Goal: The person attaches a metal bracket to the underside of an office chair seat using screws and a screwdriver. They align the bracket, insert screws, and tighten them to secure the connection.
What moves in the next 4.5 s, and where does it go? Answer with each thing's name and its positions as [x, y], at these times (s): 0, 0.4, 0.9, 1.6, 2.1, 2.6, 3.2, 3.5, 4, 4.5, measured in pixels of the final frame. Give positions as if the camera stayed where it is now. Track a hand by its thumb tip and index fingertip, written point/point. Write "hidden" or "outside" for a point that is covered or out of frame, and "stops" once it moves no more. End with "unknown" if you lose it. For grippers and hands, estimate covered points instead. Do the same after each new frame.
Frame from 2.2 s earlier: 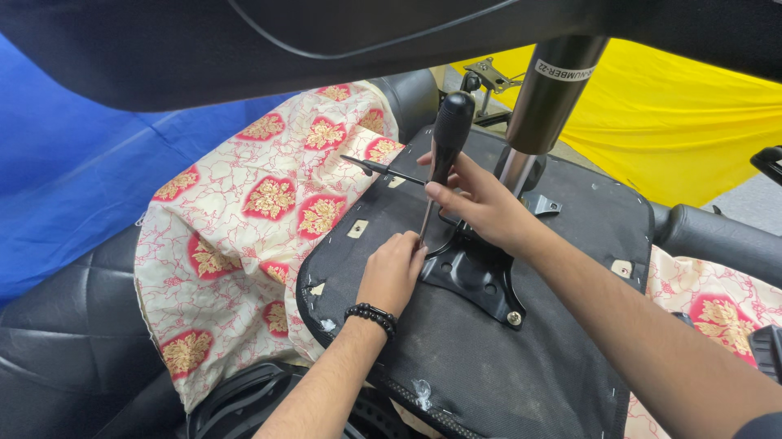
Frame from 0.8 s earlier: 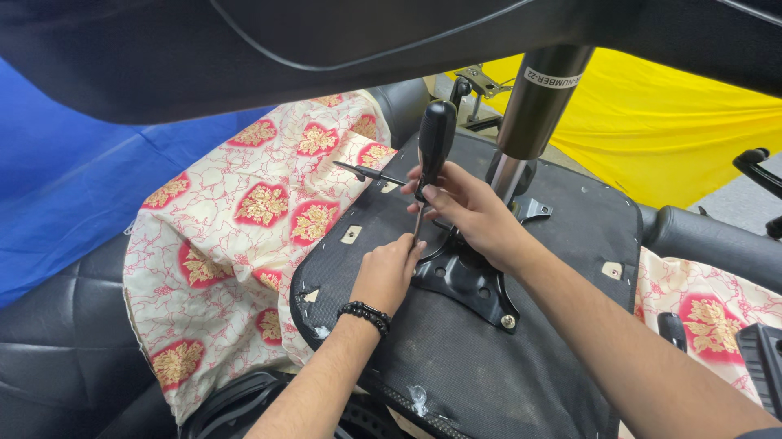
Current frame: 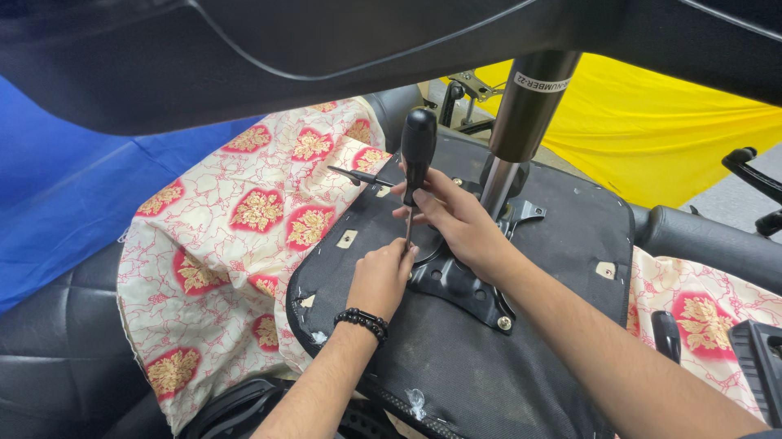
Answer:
long black-handled screwdriver: [414, 183] [410, 177] [416, 189] [428, 198] [416, 190] [411, 188] [426, 190] [424, 189] [426, 191] [420, 184]
right hand: [418, 198]/[406, 178] [412, 192]/[402, 174] [403, 203]/[403, 176] [403, 210]/[409, 179] [399, 204]/[401, 181] [408, 205]/[403, 183] [405, 206]/[420, 181] [411, 204]/[412, 176] [407, 203]/[422, 178] [390, 193]/[402, 184]

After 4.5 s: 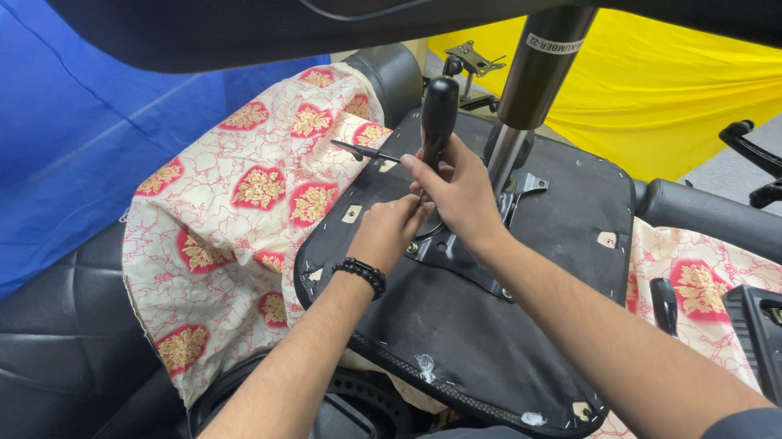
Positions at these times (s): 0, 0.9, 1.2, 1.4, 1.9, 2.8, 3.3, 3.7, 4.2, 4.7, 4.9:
long black-handled screwdriver: [431, 156] [430, 160] [433, 164] [439, 162] [428, 162] [427, 162] [435, 159] [438, 161] [420, 162] [414, 169] [422, 165]
left hand: [427, 208]/[418, 213] [432, 211]/[419, 223] [433, 213]/[423, 224] [434, 216]/[420, 227] [424, 222]/[414, 224] [423, 232]/[414, 235] [420, 229]/[412, 233] stops
right hand: [404, 165]/[414, 156] [409, 154]/[420, 128] [435, 140]/[427, 115] [416, 140]/[430, 126] [417, 136]/[421, 122] [412, 132]/[431, 107] [419, 130]/[443, 105] [461, 97]/[433, 83] [413, 113]/[421, 111] [388, 133]/[395, 140] [384, 123]/[397, 135]

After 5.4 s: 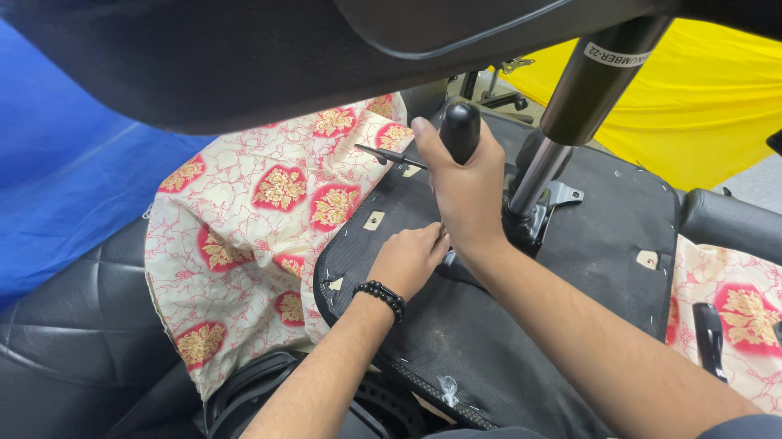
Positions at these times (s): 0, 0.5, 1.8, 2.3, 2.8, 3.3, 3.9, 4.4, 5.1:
long black-handled screwdriver: [455, 173] [441, 180] [462, 171] [459, 168] [471, 168] [485, 171] [463, 174] stops
left hand: [450, 234]/[440, 239] [446, 238]/[439, 241] [456, 221]/[442, 228] [456, 204]/[458, 199] [466, 201]/[462, 183] [475, 214]/[467, 181] [461, 205]/[459, 181] [459, 206]/[454, 186] [467, 202]/[461, 181]
right hand: [415, 133]/[433, 150] [397, 147]/[419, 158] [462, 148]/[463, 126] [463, 177]/[458, 144] [462, 178]/[465, 146] [465, 180]/[484, 148] [448, 189]/[455, 160] [452, 187]/[458, 161] [460, 180]/[461, 153]

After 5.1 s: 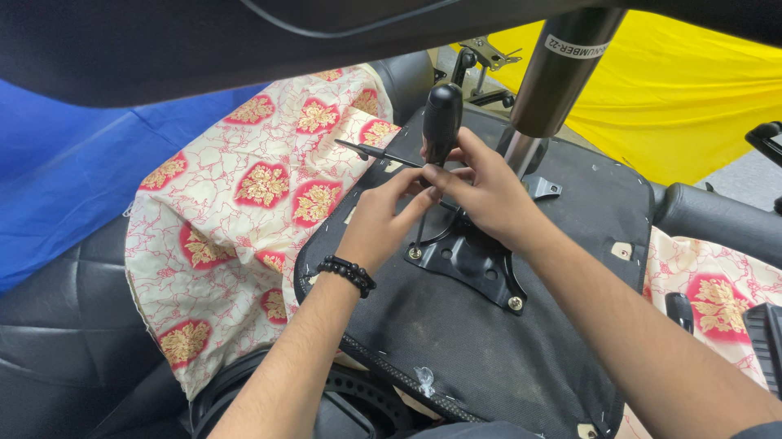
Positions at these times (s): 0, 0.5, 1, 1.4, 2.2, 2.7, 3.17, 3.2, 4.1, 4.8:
long black-handled screwdriver: [434, 162] [438, 163] [425, 161] [422, 160] [417, 165] [416, 170] [427, 168] [429, 167] [414, 176] [658, 256]
left hand: [435, 194]/[431, 174] [434, 196]/[434, 170] [435, 193]/[419, 171] [411, 245]/[407, 238] [412, 244]/[412, 238] [422, 246]/[411, 249] [425, 240]/[414, 242] [425, 240]/[415, 242] [422, 240]/[411, 242] [572, 299]/[561, 274]
right hand: [427, 172]/[428, 147] [427, 175]/[423, 156] [427, 177]/[418, 150] [424, 179]/[413, 149] [425, 185]/[410, 150] [404, 191]/[409, 155] [422, 189]/[417, 159] [423, 190]/[418, 158] [397, 190]/[406, 173] [637, 232]/[628, 215]

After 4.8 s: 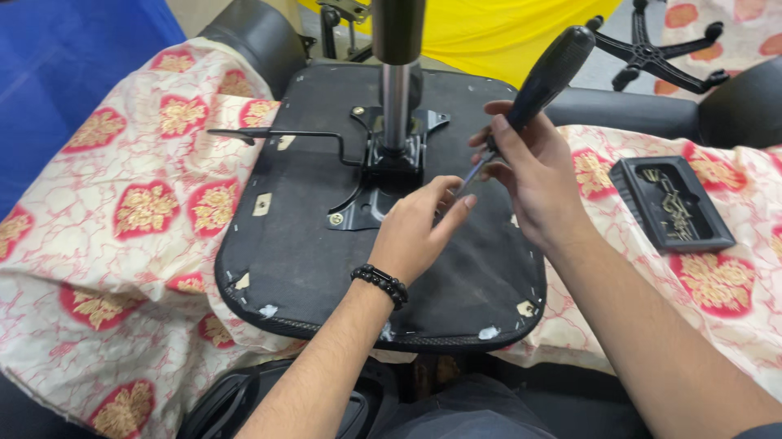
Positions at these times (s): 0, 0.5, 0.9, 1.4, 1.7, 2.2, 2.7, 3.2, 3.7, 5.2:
long black-handled screwdriver: [507, 128] [636, 222] [610, 213] [613, 219] stops
brass screw: hidden hidden hidden hidden hidden [646, 199] [642, 187] [630, 202] [620, 205] [516, 147]
left hand: [471, 201]/[458, 184] [585, 252]/[578, 243] [606, 245]/[599, 238] [658, 261]/[645, 255] [652, 252]/[640, 245] [635, 246]/[627, 240] [639, 219]/[621, 197] [639, 214]/[628, 198] [623, 211]/[619, 203] [523, 149]/[518, 147]
right hand: [499, 122]/[490, 111] [610, 203]/[616, 196] [587, 211]/[600, 190] [685, 199]/[677, 190] [668, 204]/[665, 197] [651, 206]/[648, 192] [658, 188]/[645, 185] [643, 197]/[633, 201] [643, 215]/[654, 208] [661, 82]/[647, 48]

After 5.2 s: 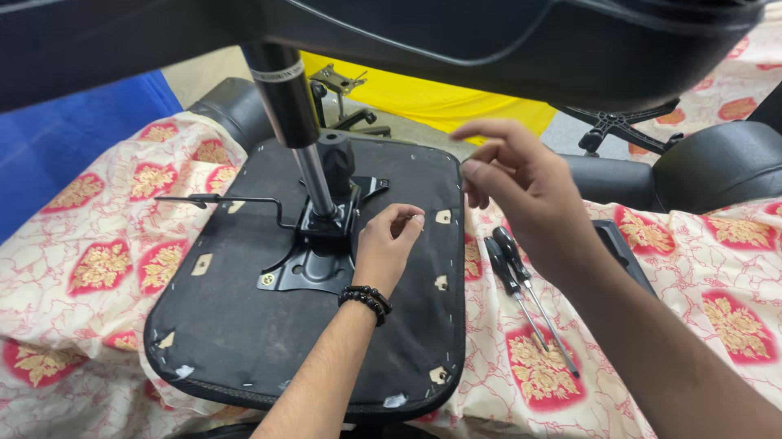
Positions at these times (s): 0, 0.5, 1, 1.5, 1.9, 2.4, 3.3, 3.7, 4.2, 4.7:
black five-legged chair base: [330, 22] outside outside outside outside [130, 47] [91, 126] stops
brass screw: [415, 216] hidden hidden hidden hidden [378, 213] [359, 182] [372, 176] [377, 171] hidden
small metal washer: [466, 162] [443, 157] [407, 150] [308, 224] [237, 278] [158, 300] [386, 187] [390, 168] [383, 174] [380, 174]
left hand: [419, 218]/[420, 215] [377, 228]/[384, 223] [358, 250]/[363, 243] [383, 264]/[383, 253] [380, 238]/[383, 221] [386, 215]/[381, 212] [364, 181]/[360, 179] [374, 177]/[370, 172] [381, 174]/[373, 169] [375, 174]/[371, 174]
right hand: [475, 175]/[464, 147] [482, 91]/[492, 68] [417, 158]/[488, 42] [324, 237]/[392, 75] [246, 292]/[275, 88] [187, 313]/[168, 107] [392, 189]/[387, 184] [391, 172]/[391, 169] [386, 176]/[388, 172] [387, 171]/[384, 169]

